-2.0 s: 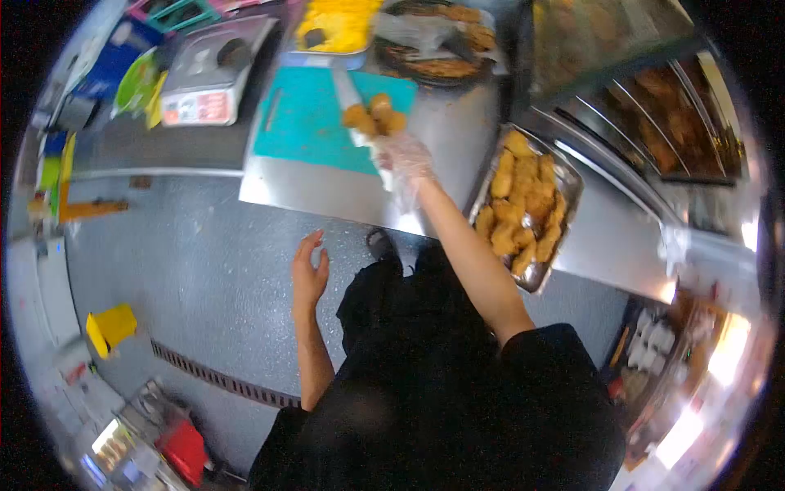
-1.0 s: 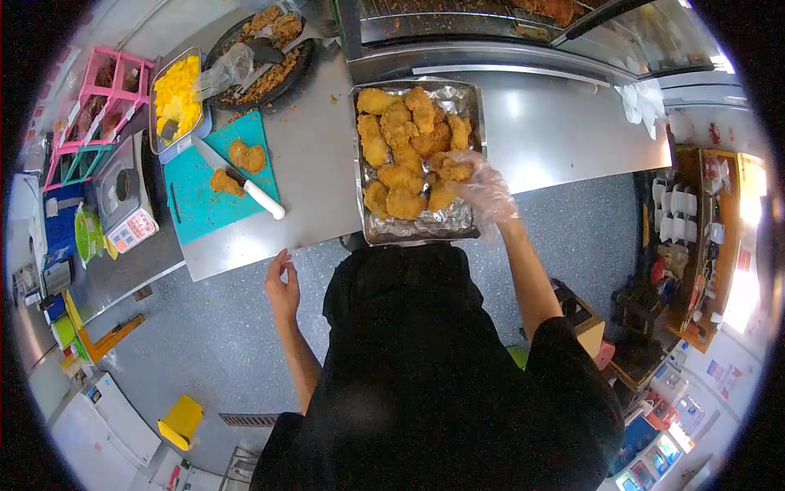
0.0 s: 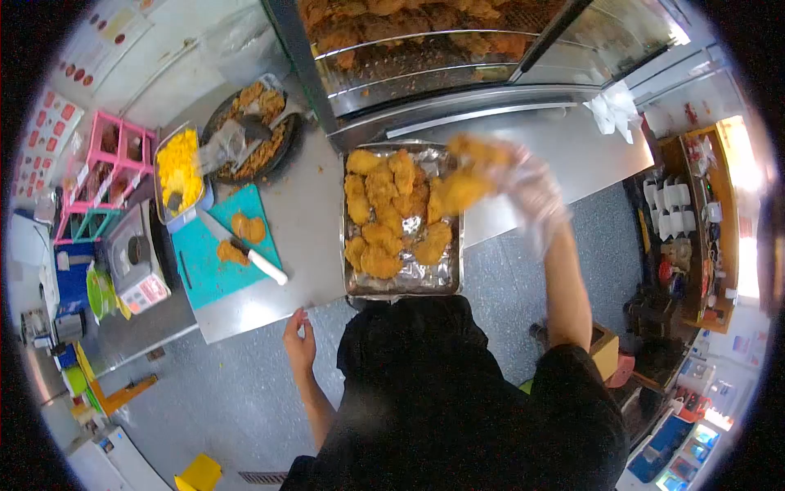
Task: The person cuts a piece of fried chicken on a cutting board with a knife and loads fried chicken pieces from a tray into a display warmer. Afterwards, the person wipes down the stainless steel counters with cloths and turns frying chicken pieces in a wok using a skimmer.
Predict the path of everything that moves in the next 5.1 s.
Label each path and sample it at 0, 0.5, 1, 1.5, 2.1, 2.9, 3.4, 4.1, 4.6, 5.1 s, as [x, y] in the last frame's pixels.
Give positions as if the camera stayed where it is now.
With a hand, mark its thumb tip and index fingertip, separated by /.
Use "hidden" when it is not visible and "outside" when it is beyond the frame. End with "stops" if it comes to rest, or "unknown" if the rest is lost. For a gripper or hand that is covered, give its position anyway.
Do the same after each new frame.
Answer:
handful of fried chicken pieces: [422, 182] [422, 182] [422, 182] [422, 182] [394, 163] [397, 158] [421, 157] outside hidden hidden
left hand: [306, 322]/[301, 310] [318, 320]/[313, 310] [329, 329]/[325, 319] [315, 342]/[311, 330] [304, 351]/[298, 339] [305, 341]/[301, 330] [310, 335]/[307, 324] [324, 332]/[319, 320] [342, 347]/[338, 337] [322, 350]/[319, 340]
right hand: [496, 162]/[484, 146] outside outside [432, 202]/[442, 195] [386, 171]/[412, 148] [396, 172]/[419, 133] [435, 160]/[427, 148] outside outside [386, 192]/[401, 168]

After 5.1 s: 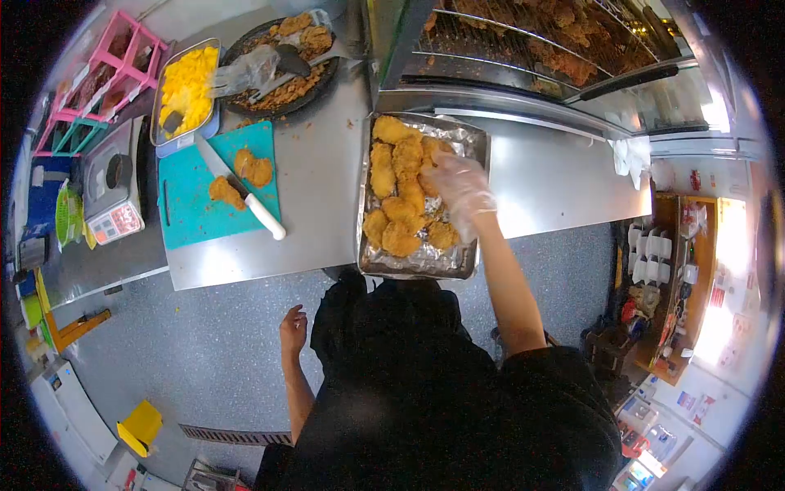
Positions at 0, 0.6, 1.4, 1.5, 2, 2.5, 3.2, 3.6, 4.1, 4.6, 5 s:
handful of fried chicken pieces: [394, 164] [394, 164] [394, 164] [394, 160] [427, 150] [641, 52] hidden hidden hidden hidden hidden
handful of fried chicken pieces: hidden hidden hidden hidden [408, 192] [408, 192] [408, 192] [408, 192] [408, 192] [408, 192] [398, 169]
left hand: [302, 318]/[301, 306] [286, 328]/[285, 319] [280, 325]/[278, 317] [282, 324]/[280, 316] [280, 326]/[278, 317] [286, 310]/[287, 299] [325, 301]/[320, 291] [459, 296]/[453, 289] [314, 320]/[312, 316] [293, 330]/[292, 324] [288, 330]/[286, 322]
right hand: [428, 171]/[445, 150] [403, 172]/[414, 155] [395, 176]/[418, 147] [382, 181]/[401, 134] [435, 163]/[432, 140] [654, 53]/[661, 43] [669, 117]/[642, 76] [494, 191]/[473, 160] [412, 222]/[412, 171] [408, 208]/[413, 195] [398, 193]/[413, 151]

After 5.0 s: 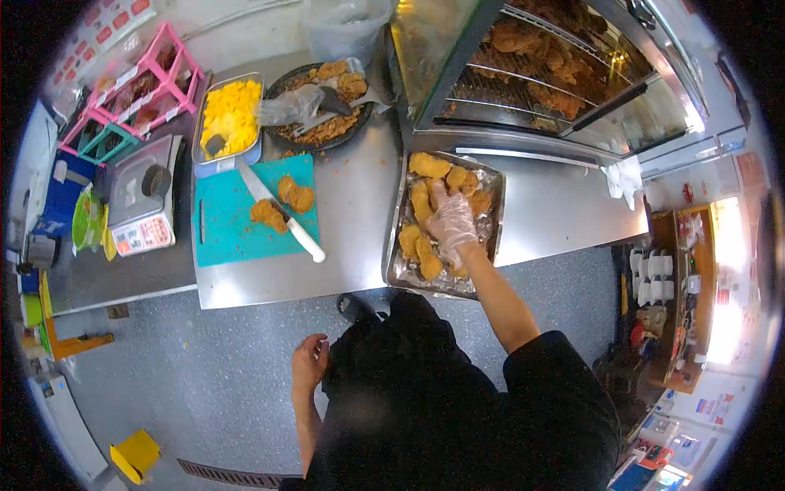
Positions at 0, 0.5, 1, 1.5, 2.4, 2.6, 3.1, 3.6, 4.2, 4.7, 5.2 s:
handful of fried chicken pieces: [428, 199] [428, 193] [478, 190] hidden hidden hidden hidden hidden hidden hidden hidden
handful of fried chicken pieces: hidden hidden [439, 262] [439, 262] [439, 262] [445, 255] [436, 239] [524, 185] hidden hidden hidden
left hand: [326, 345]/[324, 338] [339, 333]/[337, 327] [351, 321]/[349, 316] [382, 305]/[381, 300] [350, 318]/[349, 312] [333, 323]/[332, 318] [311, 339]/[310, 335] [321, 328]/[320, 323] [377, 324]/[374, 319] [389, 319]/[388, 315] [361, 317]/[358, 312]
right hand: [430, 219]/[441, 183] [410, 212]/[435, 192] [489, 203]/[492, 193] [619, 53]/[620, 48] [455, 267]/[468, 237] [449, 266]/[457, 238] [423, 262]/[447, 235] [534, 200]/[536, 182] [593, 19]/[599, 11] [577, 16]/[586, 14] [476, 175]/[477, 170]

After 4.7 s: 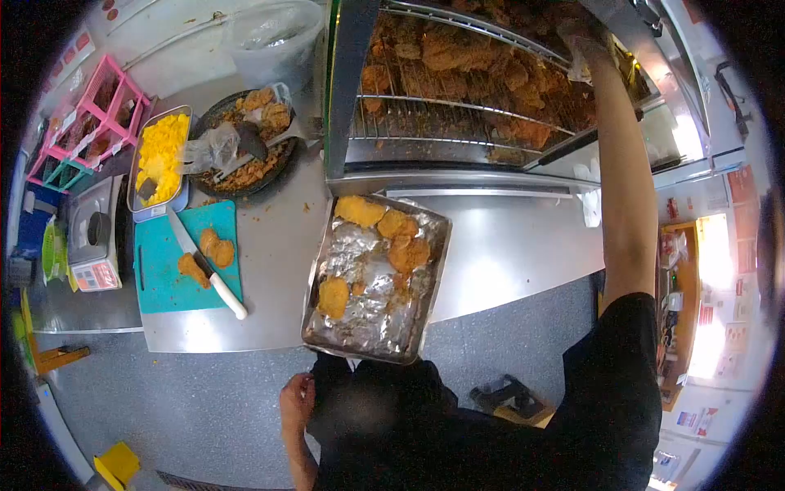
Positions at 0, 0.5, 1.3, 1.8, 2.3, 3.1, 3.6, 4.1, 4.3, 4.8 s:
handful of fried chicken pieces: [380, 218] [380, 218] [355, 224] [335, 226] [343, 238] [390, 247] [340, 220] [354, 225] [420, 203] [589, 52]
left hand: [310, 382]/[310, 378] [282, 379]/[281, 373] [241, 385]/[240, 380] [240, 384]/[239, 378] [374, 376]/[370, 362] [272, 380]/[270, 375] [275, 390]/[273, 386] [260, 381]/[259, 378] [259, 381]/[258, 378] [272, 371]/[270, 368]
right hand: [554, 17]/[567, 16] [400, 236]/[404, 226] [357, 230]/[367, 213] [321, 255]/[347, 228] [432, 298]/[391, 266] [398, 251]/[399, 237] [340, 240]/[360, 210] [352, 238]/[365, 225] [421, 230]/[434, 201] [592, 62]/[601, 62]

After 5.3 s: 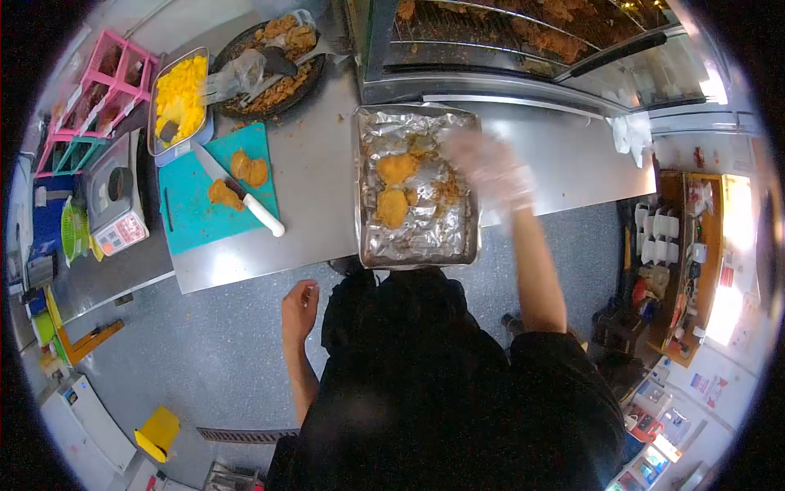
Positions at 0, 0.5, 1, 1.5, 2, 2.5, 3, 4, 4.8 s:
long fried chicken piece: [224, 195] [224, 195] [224, 195] [224, 195] [224, 195] [224, 195] [224, 195] [224, 195] [303, 167]
pair of fried chicken pieces: [394, 188] [397, 188] [403, 187] [630, 40] hidden hidden hidden hidden hidden
left hand: [315, 289]/[314, 286] [300, 296]/[297, 292] [293, 295]/[291, 291] [312, 286]/[311, 282] [331, 286]/[329, 281] [332, 282]/[330, 278] [317, 298]/[315, 293] [290, 313]/[288, 307] [272, 313]/[270, 309]
right hand: [467, 158]/[451, 142] [408, 196]/[413, 177] [399, 202]/[415, 174] [619, 65]/[626, 53] outside outside outside [281, 177]/[284, 159] [311, 169]/[304, 166]

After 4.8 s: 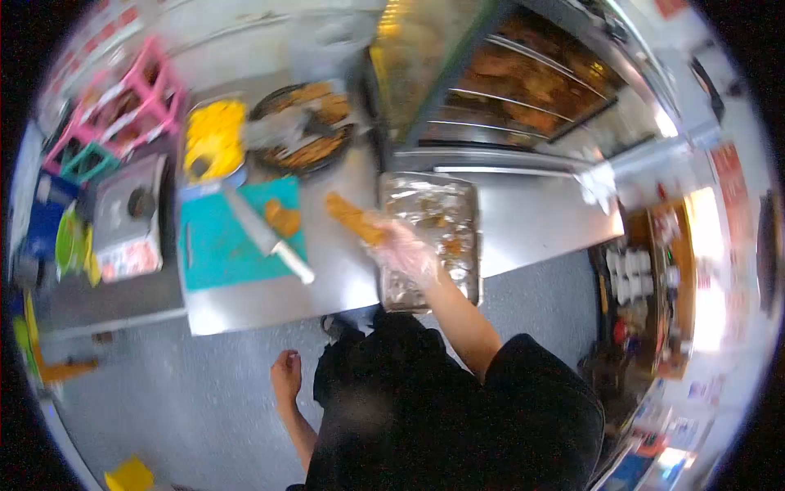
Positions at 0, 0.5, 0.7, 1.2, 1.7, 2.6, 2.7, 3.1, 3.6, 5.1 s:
left hand: [298, 356]/[295, 353] [320, 325]/[318, 322] [331, 337]/[329, 335] [303, 367]/[301, 364] [287, 384]/[285, 383] [325, 341]/[323, 339] [335, 338]/[334, 335] [354, 332]/[352, 329] [340, 329]/[336, 325] [354, 329]/[350, 326]
right hand: [374, 219]/[364, 217] [591, 74]/[596, 69] [593, 70]/[597, 67] [307, 228]/[295, 209] [282, 226]/[278, 202] [588, 57]/[600, 46] [591, 44]/[600, 39] [586, 49]/[595, 40] [603, 66]/[600, 63] [612, 107]/[610, 110]

